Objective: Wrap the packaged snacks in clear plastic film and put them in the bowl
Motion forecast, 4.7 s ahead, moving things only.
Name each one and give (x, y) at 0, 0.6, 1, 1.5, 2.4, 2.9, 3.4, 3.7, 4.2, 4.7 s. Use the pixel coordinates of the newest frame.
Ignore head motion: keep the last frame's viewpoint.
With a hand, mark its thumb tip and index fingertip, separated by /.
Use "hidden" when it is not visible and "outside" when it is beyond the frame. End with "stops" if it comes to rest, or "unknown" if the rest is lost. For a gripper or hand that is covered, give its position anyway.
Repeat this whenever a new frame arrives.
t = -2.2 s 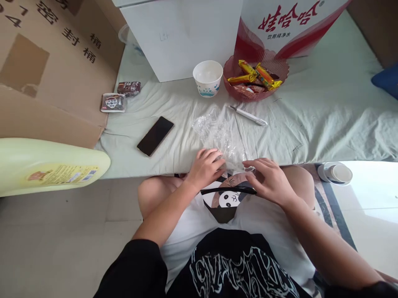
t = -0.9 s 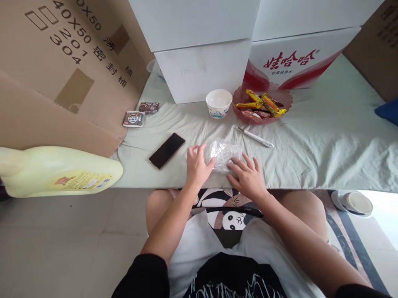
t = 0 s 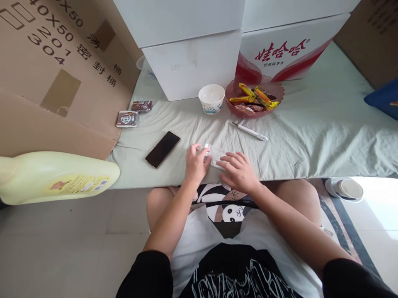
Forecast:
clear plastic film: (216, 156) (223, 164) (225, 167) (216, 146) (207, 94) (213, 89) stops
clear plastic film: hidden hidden hidden hidden hidden (136, 112) (186, 122) (213, 138) (215, 131) (215, 129)
bunch of dark brown snack packets: (142, 106) (142, 106) (142, 106) (142, 106) (142, 106) (138, 112) (189, 124) (213, 140) (213, 133) (213, 132)
white utility knife: (251, 131) (251, 131) (251, 131) (251, 131) (251, 131) (251, 131) (251, 131) (251, 131) (242, 131) (221, 133)
left hand: (208, 156)/(208, 152) (220, 165)/(223, 165) (221, 166)/(225, 157) (214, 154)/(211, 153) (181, 127)/(181, 128) (134, 117)/(145, 130) (182, 124)/(185, 124) (218, 138)/(211, 125) (217, 136)/(211, 128) (218, 136)/(206, 127)
right hand: (225, 171)/(219, 164) (229, 171)/(226, 158) (230, 162)/(226, 162) (219, 156)/(226, 139) (206, 98)/(206, 97) (144, 120)/(135, 111) (190, 126)/(192, 124) (236, 139)/(236, 136) (247, 135)/(246, 137) (228, 139)/(232, 149)

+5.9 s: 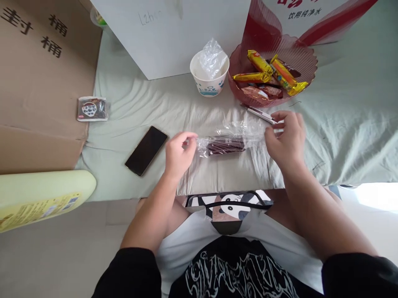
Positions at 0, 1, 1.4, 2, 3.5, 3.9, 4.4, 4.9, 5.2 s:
clear plastic film: (229, 137) (217, 159) (223, 152) (209, 156) (214, 141) (218, 148) (210, 163) (216, 147) (221, 147)
bunch of dark brown snack packets: (225, 147) (220, 149) (281, 107) (242, 66) stops
left hand: (194, 141)/(201, 141) (199, 136)/(196, 144) (192, 129)/(190, 135) (187, 130)/(187, 136) (172, 133)/(170, 138) (176, 142)/(176, 142) (170, 138)/(173, 141) unknown
right hand: (267, 130)/(265, 119) (226, 155)/(219, 137) (267, 117)/(269, 99) (230, 166)/(221, 152) (254, 142)/(255, 137) (257, 137)/(267, 121) (236, 161)/(236, 164) (232, 157)/(231, 150) (228, 148)/(229, 147)

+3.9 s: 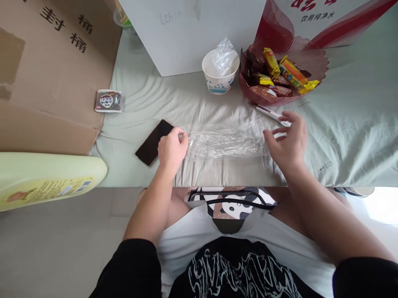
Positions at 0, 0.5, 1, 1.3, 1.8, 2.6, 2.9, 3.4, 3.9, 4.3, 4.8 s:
clear plastic film: (225, 142) (217, 155) (223, 140) (228, 141) (233, 144) (234, 145) (231, 151) (233, 143) (229, 142) (258, 123) (223, 21)
right hand: (265, 133)/(275, 117) (243, 154)/(242, 158) (239, 150)/(237, 144) (235, 141)/(236, 142) (253, 134)/(249, 128) (246, 133)/(252, 116) (244, 136)/(242, 127) (240, 138)/(243, 141) (250, 139)/(247, 138) (256, 133)/(261, 129) (265, 115)/(261, 110)

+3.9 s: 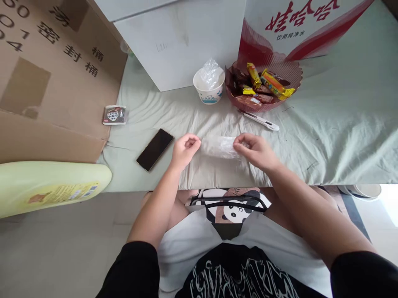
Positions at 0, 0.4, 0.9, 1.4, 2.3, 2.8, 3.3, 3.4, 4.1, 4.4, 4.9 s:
clear plastic film: (218, 147) (244, 128) (206, 47) hidden hidden (208, 87) stops
clear plastic film: hidden hidden hidden hidden hidden (113, 116) (128, 106) (141, 109) (194, 128) (203, 128) (199, 126)
bunch of white-edged snack packets: (114, 115) (114, 115) (114, 115) (114, 115) (114, 115) (114, 117) (129, 107) (141, 108) (193, 126) (201, 128) (197, 126)
white utility knife: (261, 121) (261, 121) (261, 121) (261, 121) (261, 121) (261, 121) (253, 122) (256, 123) (237, 126) (238, 124) (236, 135)
left hand: (199, 141)/(197, 145) (248, 141)/(242, 128) (205, 71)/(202, 68) unknown
right hand: (235, 143)/(235, 142) (239, 137)/(244, 134) (246, 121)/(245, 117) (245, 118)/(242, 117) (245, 124)/(242, 126) (240, 136)/(241, 137) (248, 134)/(250, 127) (248, 132)/(255, 120) (237, 129)/(234, 133) (235, 134)/(237, 127) (242, 138)/(237, 134)

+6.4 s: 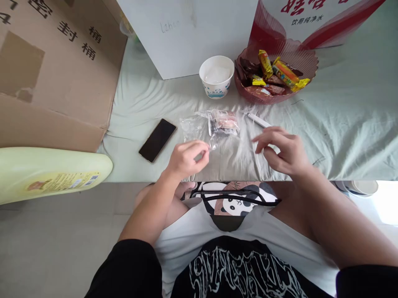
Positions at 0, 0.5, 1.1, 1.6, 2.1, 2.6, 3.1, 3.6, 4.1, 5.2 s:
clear plastic film: (208, 128) (217, 156) (214, 146) (231, 145) (218, 139) (219, 136) (209, 140) (206, 141) (220, 140) (220, 138)
bunch of white-edged snack packets: (223, 124) (221, 137) (227, 135) (277, 64) (271, 72) stops
left hand: (207, 153)/(207, 156) (206, 138)/(203, 140) (198, 121)/(199, 133) (191, 124)/(188, 128) (213, 152)/(211, 137) (183, 132)/(182, 136) (172, 124)/(168, 128) (154, 115)/(154, 125) (179, 130)/(178, 132) (240, 184)/(238, 160)
right hand: (261, 148)/(253, 149) (231, 151)/(218, 142) (231, 145)/(227, 128) (288, 83)/(297, 62) (237, 153)/(233, 138) (245, 161)/(236, 139) (236, 171)/(222, 153) (225, 172)/(221, 162) (266, 124)/(266, 133) (237, 165)/(232, 149)

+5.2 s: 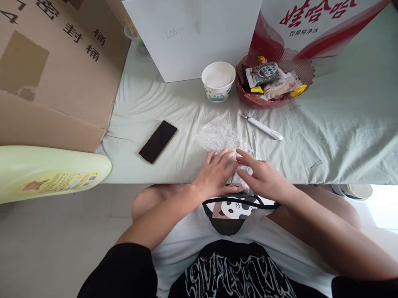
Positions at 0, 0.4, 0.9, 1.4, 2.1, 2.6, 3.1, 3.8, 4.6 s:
clear plastic film: (221, 141) (227, 139) (228, 146) (229, 141) (231, 141) (231, 142) (238, 139) (228, 151) (224, 135)
left hand: (240, 186)/(239, 162) (237, 168)/(242, 160) (226, 149)/(228, 156) (214, 147)/(212, 139) (223, 159)/(228, 157) (215, 144)/(215, 133) (228, 146)/(231, 137) (225, 146)/(216, 149) (227, 135)/(222, 136)
right hand: (238, 167)/(232, 151) (253, 154)/(244, 140) (241, 166)/(237, 155) (249, 148)/(259, 130) (244, 157)/(232, 140) (245, 146)/(244, 129) (243, 143)/(236, 145) (239, 147)/(237, 148) (230, 139)/(234, 136)

